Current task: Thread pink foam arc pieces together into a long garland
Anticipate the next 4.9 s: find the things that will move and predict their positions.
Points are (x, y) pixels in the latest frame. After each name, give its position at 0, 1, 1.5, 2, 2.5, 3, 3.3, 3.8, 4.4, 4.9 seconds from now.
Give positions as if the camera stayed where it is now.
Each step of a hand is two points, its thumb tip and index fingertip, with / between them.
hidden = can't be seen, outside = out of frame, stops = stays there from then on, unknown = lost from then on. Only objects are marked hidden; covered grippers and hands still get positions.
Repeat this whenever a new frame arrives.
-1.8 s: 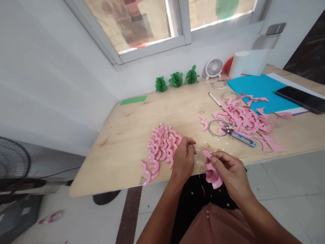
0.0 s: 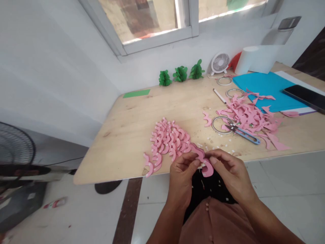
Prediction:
joined bunch of pink foam arc pieces: (203, 161) (204, 162) (207, 170) (204, 179) (202, 182) (201, 185) (200, 179) (200, 179) (199, 176) (199, 175)
left hand: (200, 161)/(197, 157) (202, 165)/(199, 158) (205, 171)/(200, 166) (202, 179)/(198, 172) (200, 184)/(196, 178) (200, 186)/(194, 182) (199, 183)/(195, 178) (200, 183)/(195, 179) (197, 179)/(192, 176) (197, 177)/(192, 173)
right hand: (210, 158)/(204, 156) (209, 161)/(206, 159) (208, 162)/(207, 158) (204, 169)/(203, 162) (205, 175)/(195, 171) (204, 175)/(200, 180) (202, 173)/(200, 174) (204, 174)/(200, 176) (204, 174)/(199, 176) (201, 172)/(199, 178)

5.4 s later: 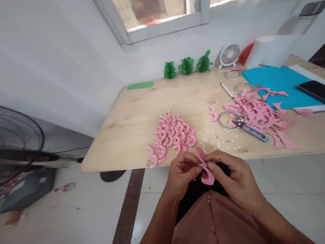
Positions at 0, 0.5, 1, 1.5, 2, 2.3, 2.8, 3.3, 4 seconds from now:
joined bunch of pink foam arc pieces: (205, 167) (204, 168) (201, 170) (202, 172) (201, 170) (201, 168) (203, 168) (202, 170) (202, 184)
left hand: (203, 169)/(198, 165) (199, 162)/(197, 158) (199, 164)/(193, 148) (201, 160)/(192, 148) (202, 159)/(193, 150) (196, 159)/(193, 152) (196, 163)/(199, 155) (196, 159)/(201, 153) (197, 163)/(203, 164)
right hand: (208, 163)/(204, 169) (208, 165)/(203, 166) (209, 166)/(203, 165) (208, 168)/(204, 169) (206, 168)/(205, 166) (208, 166)/(206, 165) (208, 165)/(204, 160) (208, 166)/(204, 156) (209, 175)/(200, 167)

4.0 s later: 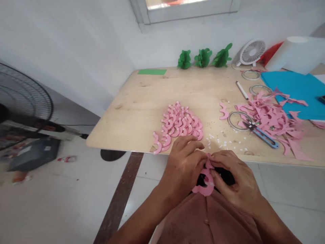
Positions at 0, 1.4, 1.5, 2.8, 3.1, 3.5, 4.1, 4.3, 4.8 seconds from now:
joined bunch of pink foam arc pieces: (206, 178) (210, 181) (211, 180) (217, 165) (216, 164) (214, 163) stops
left hand: (204, 156)/(210, 158) (208, 158)/(212, 163) (209, 157)/(213, 163) (206, 134)/(208, 133) (213, 149)/(211, 140) (218, 157)/(213, 144) stops
right hand: (214, 171)/(207, 161) (217, 170)/(210, 160) (217, 170)/(211, 160) (224, 163)/(222, 155) (223, 163)/(220, 156) (223, 164)/(217, 157) (220, 164)/(218, 155) (219, 164)/(217, 153) (222, 160)/(221, 151)

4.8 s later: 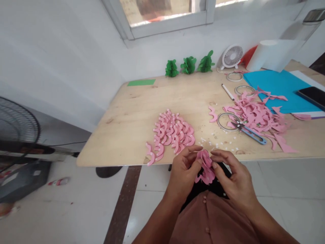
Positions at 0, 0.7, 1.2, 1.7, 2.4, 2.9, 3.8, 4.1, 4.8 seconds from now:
joined bunch of pink foam arc pieces: (206, 167) (204, 167) (205, 167) (207, 170) (206, 173) (206, 174) (208, 184) (209, 182) (208, 176)
left hand: (207, 159)/(203, 150) (206, 157)/(202, 151) (206, 158)/(201, 150) (205, 159)/(201, 151) (201, 160)/(208, 159) (202, 161)/(210, 159) (206, 168)/(212, 169) (208, 166)/(216, 167) (200, 149)/(202, 149)
right hand: (214, 163)/(212, 154) (212, 164)/(209, 157) (213, 163)/(210, 157) (213, 164)/(210, 158) (213, 166)/(209, 163) (214, 167)/(209, 164) (217, 177)/(208, 175) (217, 174)/(210, 173) (220, 169)/(219, 161)

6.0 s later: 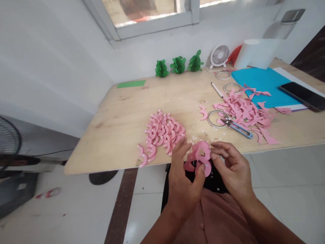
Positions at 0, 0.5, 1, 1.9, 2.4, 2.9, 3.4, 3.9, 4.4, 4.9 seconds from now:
joined bunch of pink foam arc pieces: (200, 158) (199, 158) (196, 158) (197, 155) (199, 152) (199, 151) (200, 150) stops
left hand: (199, 167)/(192, 145) (202, 163)/(187, 140) (199, 157)/(188, 141) (194, 163)/(186, 144) (203, 160)/(202, 161) (196, 158)/(199, 158) (201, 158)/(201, 159) (203, 155)/(202, 159) (202, 157)/(202, 159) (198, 157)/(200, 160)
right hand: (212, 154)/(212, 146) (211, 151)/(211, 144) (208, 152)/(207, 145) (204, 155)/(202, 152) (205, 154)/(203, 152) (205, 154)/(205, 153) (205, 153)/(204, 151) stops

